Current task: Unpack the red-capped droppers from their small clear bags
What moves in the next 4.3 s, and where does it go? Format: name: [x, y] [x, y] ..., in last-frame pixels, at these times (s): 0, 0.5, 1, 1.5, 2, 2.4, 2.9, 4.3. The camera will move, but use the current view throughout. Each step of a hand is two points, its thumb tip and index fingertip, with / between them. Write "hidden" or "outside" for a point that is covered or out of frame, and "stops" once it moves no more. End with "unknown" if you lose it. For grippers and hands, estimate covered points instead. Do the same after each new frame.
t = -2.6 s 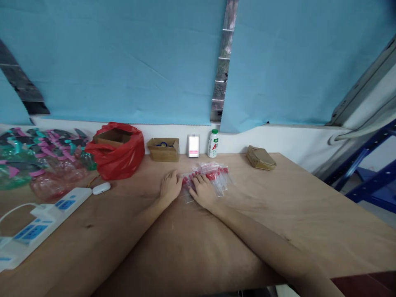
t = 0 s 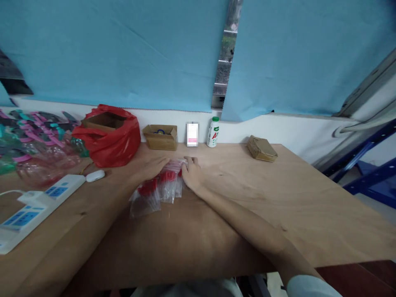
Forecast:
small clear zip bag: [184, 171] [186, 174] [192, 175] [195, 158] [193, 161] [192, 164] [193, 165] [191, 158]
bunch of red-capped droppers: hidden hidden [193, 171] [196, 157] [193, 158] [194, 163] [195, 163] [191, 159]
left hand: [167, 162]/[169, 161] [182, 167]/[185, 159] [181, 172]/[182, 168] [196, 142]/[194, 153] [190, 149]/[191, 155] [191, 152]/[192, 158] [194, 150]/[194, 159] [191, 149]/[189, 156]
right hand: [185, 164]/[184, 158] [190, 163]/[185, 164] [200, 165]/[196, 161] [196, 152]/[195, 145] [193, 150]/[194, 155] [198, 157]/[193, 153] [196, 155]/[195, 157] [192, 146]/[194, 153]

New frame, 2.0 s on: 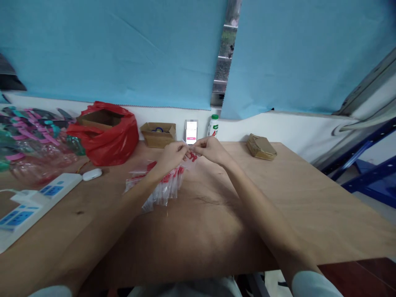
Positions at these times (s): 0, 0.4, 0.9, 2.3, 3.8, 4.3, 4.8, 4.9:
small clear zip bag: [191, 159] [191, 162] [192, 163] [190, 156] [188, 148] stops
bunch of red-capped droppers: [192, 157] [192, 161] [193, 161] [190, 158] [190, 148] stops
left hand: [188, 147]/[189, 153] [190, 150]/[191, 156] [192, 148]/[193, 158] [189, 147]/[188, 154] [188, 154]/[187, 146] [189, 153]/[189, 146] [191, 155]/[189, 150] [192, 156]/[189, 150]
right hand: [191, 148]/[192, 154] [196, 155]/[192, 151] [195, 153]/[193, 156] [190, 144]/[192, 152] [200, 144]/[196, 141] [196, 153]/[190, 144] [190, 152]/[190, 146] [191, 152]/[191, 148]

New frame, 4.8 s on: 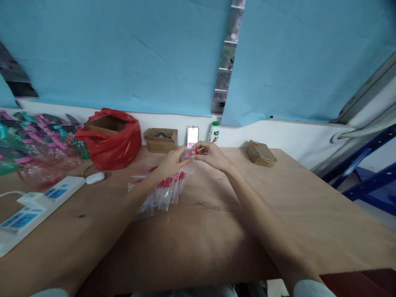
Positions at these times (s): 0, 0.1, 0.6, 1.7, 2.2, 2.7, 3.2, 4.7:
small clear zip bag: [189, 154] [189, 154] [188, 156] [179, 149] [180, 149] [180, 148] [181, 149] [194, 163]
bunch of red-capped droppers: [192, 153] [192, 153] [196, 153] [207, 173] [207, 177] stops
left hand: [192, 160]/[191, 155] [193, 161]/[191, 155] [193, 159]/[192, 157] [182, 154]/[180, 151] [185, 153]/[182, 151] [183, 153]/[182, 150] [185, 153]/[183, 150] [193, 158]/[193, 160]
right hand: [192, 157]/[192, 151] [193, 158]/[193, 153] [200, 157]/[198, 151] [208, 177]/[207, 173] [206, 177]/[203, 176] [210, 176]/[205, 176] [207, 175]/[206, 175] [200, 147]/[201, 152]

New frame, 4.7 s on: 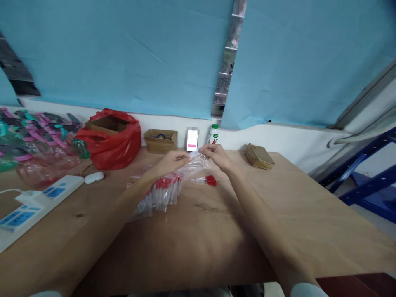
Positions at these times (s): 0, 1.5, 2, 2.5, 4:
small clear zip bag: [194, 164] [184, 159] [180, 162] [186, 167] [180, 171]
left hand: [193, 160]/[192, 161] [175, 142]/[174, 140] [183, 149]/[183, 150] [190, 152]/[189, 155] [188, 155]/[187, 158]
right hand: [199, 149]/[201, 154] [196, 156]/[199, 159] [190, 168]/[191, 169] [189, 157]/[189, 158] [187, 162]/[192, 162]

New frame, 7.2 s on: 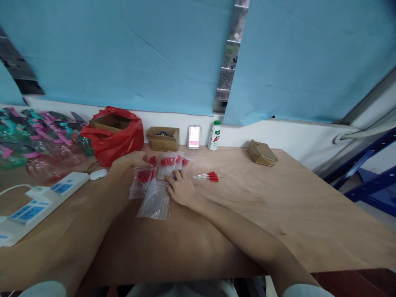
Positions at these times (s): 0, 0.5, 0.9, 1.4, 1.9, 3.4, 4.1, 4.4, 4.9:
small clear zip bag: [155, 201] [166, 194] [169, 195] stops
small clear zip bag: [167, 166] [167, 166] [167, 161] [184, 151] [184, 159] [192, 152] [189, 154] stops
bunch of red-capped droppers: [167, 163] [167, 163] [167, 158] [186, 154] [185, 160] [192, 152] stops
right hand: [167, 186]/[166, 178] [171, 182]/[172, 180] [177, 160]/[178, 155] [189, 145]/[190, 148] [188, 157]/[189, 159] [201, 146]/[205, 144] [198, 153]/[194, 146] [196, 155]/[192, 147] [193, 155]/[191, 148]

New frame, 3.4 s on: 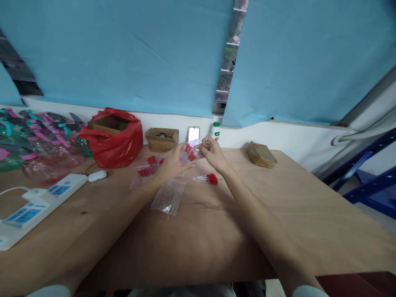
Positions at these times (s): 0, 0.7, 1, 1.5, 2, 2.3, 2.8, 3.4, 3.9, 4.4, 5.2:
small clear zip bag: [191, 153] [188, 156] [189, 155] [189, 156] [189, 156] [186, 151] [175, 140] [177, 143] [187, 150] [190, 156] [189, 158]
bunch of red-capped droppers: [191, 153] [192, 154] [192, 152] [194, 153] [194, 153] [205, 149] [204, 168] [205, 174] stops
left hand: [194, 166]/[187, 144] [190, 159]/[190, 157] [188, 156]/[191, 151] [191, 155]/[192, 155] [188, 152]/[188, 153] [181, 148]/[180, 152] [173, 143]/[173, 146] [177, 145]/[174, 147] [186, 155]/[180, 156] [189, 157]/[180, 156] [182, 145]/[180, 148]
right hand: [200, 147]/[204, 146] [197, 155]/[193, 147] [195, 157]/[191, 148] [192, 157]/[190, 150] [192, 155]/[192, 151] [208, 149]/[208, 145] [205, 172]/[206, 168] [204, 171]/[205, 171] [201, 159]/[202, 160] [199, 154]/[200, 149] [202, 145]/[204, 147]

